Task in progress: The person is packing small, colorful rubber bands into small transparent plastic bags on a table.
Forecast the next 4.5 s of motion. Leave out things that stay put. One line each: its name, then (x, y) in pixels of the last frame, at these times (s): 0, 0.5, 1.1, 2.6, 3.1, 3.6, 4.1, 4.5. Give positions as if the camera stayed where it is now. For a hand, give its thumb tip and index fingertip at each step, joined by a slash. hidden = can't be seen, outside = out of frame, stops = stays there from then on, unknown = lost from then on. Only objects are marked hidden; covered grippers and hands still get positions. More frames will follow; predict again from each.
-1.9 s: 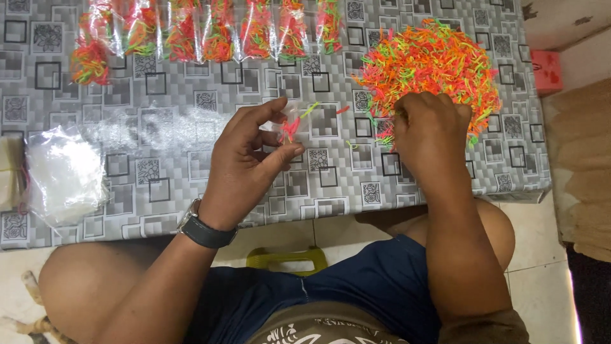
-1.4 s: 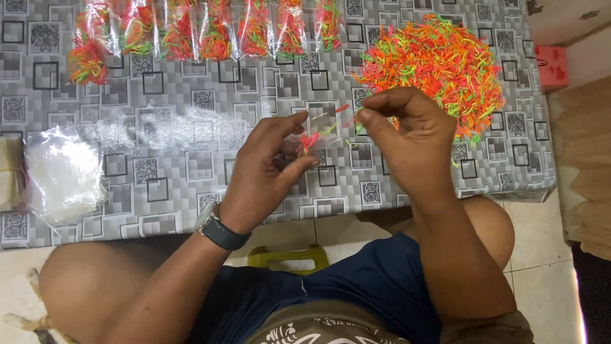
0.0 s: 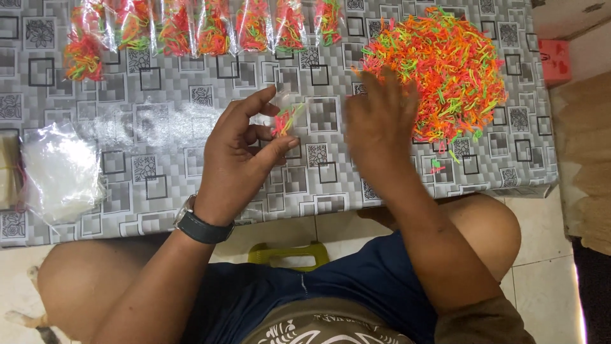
small clear plastic bag with rubber bands: (285, 119) (289, 122) (290, 122) (291, 125) (288, 124) (299, 134) (310, 142) (308, 140)
pinch of colorful rubber bands: hidden hidden hidden hidden (434, 72) (433, 98) (328, 118) (332, 123)
left hand: (293, 141)/(273, 89) (297, 143)/(280, 93) (297, 143)/(280, 94) (298, 145)/(283, 97) (296, 144)/(280, 97) (307, 152)/(294, 105) (318, 159)/(309, 114) (315, 156)/(306, 113)
right hand: (359, 112)/(354, 109) (441, 90)/(448, 83) (438, 136)/(464, 103) (362, 124)/(385, 80) (436, 78)/(434, 68) (418, 93)/(418, 88) (336, 125)/(338, 117) (342, 125)/(343, 126)

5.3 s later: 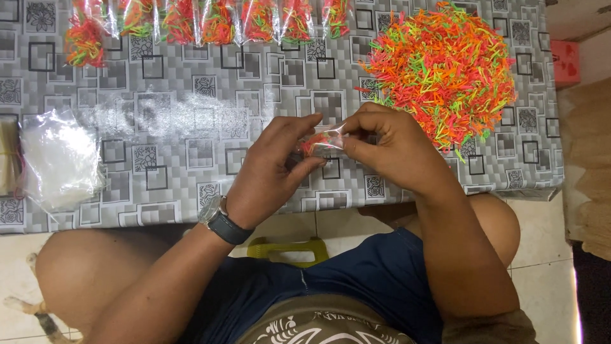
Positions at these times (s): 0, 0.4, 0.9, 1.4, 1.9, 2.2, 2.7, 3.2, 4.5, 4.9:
small clear plastic bag with rubber bands: (319, 142) (320, 145) (323, 142) (314, 139) (313, 138) (318, 146) (321, 148) (326, 147) (301, 124) (312, 137)
pinch of colorful rubber bands: hidden hidden hidden hidden hidden hidden (379, 99) (332, 134) hidden hidden
left hand: (320, 161)/(319, 115) (323, 164)/(324, 119) (328, 165)/(320, 113) (320, 155)/(315, 132) (320, 149)/(316, 129) (319, 146)/(319, 136) (322, 154)/(321, 131) (324, 160)/(325, 131) (310, 134)/(304, 112) (320, 144)/(313, 121)
right hand: (340, 142)/(338, 136) (345, 130)/(341, 122) (363, 113)/(361, 98) (353, 122)/(355, 98) (393, 111)/(394, 98) (415, 99)/(412, 91) (383, 100)/(392, 89) (340, 129)/(339, 125) (335, 191)/(338, 186) (392, 119)/(388, 109)

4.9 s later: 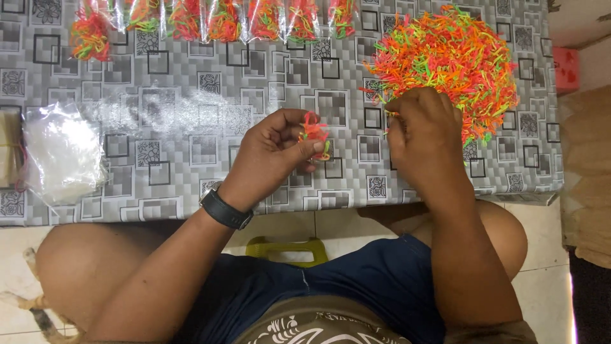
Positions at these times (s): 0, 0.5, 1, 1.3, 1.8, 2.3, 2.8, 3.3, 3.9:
small clear plastic bag with rubber bands: (314, 136) (320, 151) (322, 153) (323, 152) (322, 145) (317, 147) (317, 148) (321, 150) (322, 137)
pinch of colorful rubber bands: (390, 113) (324, 140) (330, 142) (331, 138) hidden hidden hidden hidden hidden
pinch of colorful rubber bands: hidden hidden hidden hidden hidden hidden (413, 99) (335, 131) hidden
left hand: (323, 143)/(316, 120) (326, 158)/(327, 128) (330, 166)/(328, 121) (328, 163)/(330, 121) (327, 162)/(326, 119) (325, 158)/(326, 121) (326, 161)/(330, 125) (329, 164)/(333, 127) (323, 154)/(323, 117)
right hand: (394, 120)/(390, 110) (327, 147)/(330, 135) (328, 153)/(334, 148) (327, 146)/(332, 144) (332, 141)/(327, 138) (405, 121)/(420, 93) (417, 100)/(419, 96) (342, 128)/(341, 119) (373, 115)/(365, 97)

